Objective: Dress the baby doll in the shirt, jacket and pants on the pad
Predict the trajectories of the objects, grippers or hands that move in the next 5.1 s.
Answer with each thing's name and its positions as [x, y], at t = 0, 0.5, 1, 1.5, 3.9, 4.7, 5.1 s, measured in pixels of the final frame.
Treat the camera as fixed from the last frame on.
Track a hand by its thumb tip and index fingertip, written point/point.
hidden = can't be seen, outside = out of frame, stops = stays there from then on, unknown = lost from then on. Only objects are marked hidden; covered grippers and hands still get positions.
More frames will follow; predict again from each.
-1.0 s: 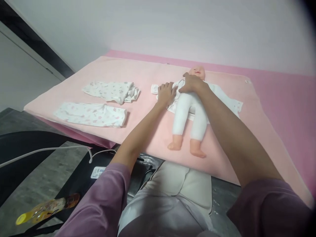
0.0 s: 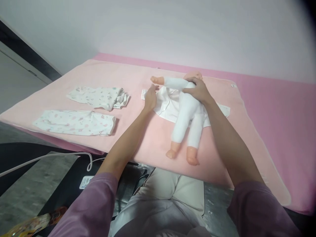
baby doll: [190, 104] [187, 107] [184, 106] [180, 106] [306, 135] stops
white baby shirt with pink print: [173, 105] [193, 111] [198, 115] [198, 115] [184, 106] [182, 110] [179, 114]
left hand: [152, 85]/[158, 87] [197, 97]/[199, 89] [199, 100]/[199, 91] [188, 89]/[189, 84] [155, 98]/[154, 101] [167, 96]/[172, 91] [167, 92]/[173, 91]
right hand: [184, 91]/[184, 81] [202, 99]/[201, 95] [209, 107]/[209, 100] [209, 105]/[214, 97] [221, 114]/[224, 118] [197, 100]/[194, 96] [179, 104]/[181, 103]

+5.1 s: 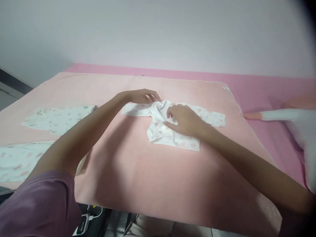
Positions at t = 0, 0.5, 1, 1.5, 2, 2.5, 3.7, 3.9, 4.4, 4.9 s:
white baby shirt with pink print: [170, 127] [172, 123] [174, 122] [178, 115] [207, 129] hidden outside [23, 183] [54, 159] [45, 164]
left hand: [152, 105]/[160, 102] [164, 102]/[164, 101] [163, 106]/[158, 101] [160, 99]/[155, 94] unknown
right hand: [167, 120]/[170, 117] [165, 129]/[181, 136] [187, 111]/[192, 106] [202, 97]/[206, 98] unknown

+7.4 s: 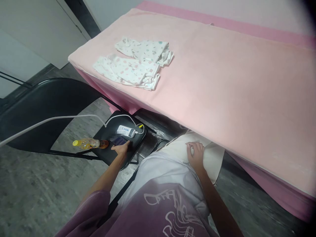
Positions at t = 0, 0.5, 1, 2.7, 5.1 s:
dark smartphone: [119, 141] [142, 138] [185, 141] [194, 143] [196, 144]
left hand: [129, 141]/[116, 144] [149, 149]/[136, 137] [185, 153]/[182, 133] [193, 157]/[190, 136] unknown
right hand: [189, 146]/[186, 145] [185, 144]/[182, 144] [196, 131]/[192, 127] [211, 140]/[209, 138] [233, 170]/[225, 176]

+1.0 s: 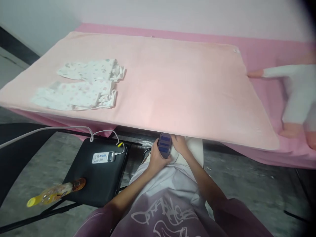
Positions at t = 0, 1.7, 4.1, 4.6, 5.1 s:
white baby jacket with green print: [93, 70] [93, 70] hidden hidden [268, 100]
dark smartphone: [164, 145] [174, 143] stops
left hand: [169, 156]/[160, 137] [177, 156]/[168, 138] unknown
right hand: [171, 131]/[167, 128] [186, 135]/[185, 132] [207, 154]/[206, 161] unknown

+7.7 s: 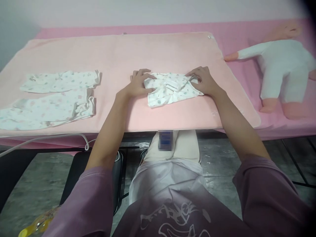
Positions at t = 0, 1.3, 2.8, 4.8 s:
white baby jacket with green print: [171, 88] [176, 88] [169, 86] [161, 89]
left hand: [158, 93]/[155, 81] [181, 85]/[183, 70] [158, 78]/[150, 72] [135, 75]/[132, 73]

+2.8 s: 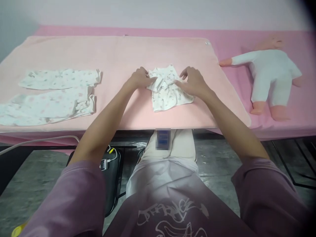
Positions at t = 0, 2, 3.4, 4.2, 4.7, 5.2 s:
white baby jacket with green print: [168, 88] [159, 89] [169, 78] stops
left hand: [157, 79]/[150, 73] [135, 75]/[132, 73] [149, 66]/[145, 60] [173, 65]/[170, 62] [179, 64]/[171, 66] [178, 64]/[173, 65]
right hand: [172, 82]/[179, 74] [155, 91]/[160, 83] [188, 70]/[190, 62] [172, 95]/[179, 93] [175, 93]/[178, 95] [185, 83]/[186, 85]

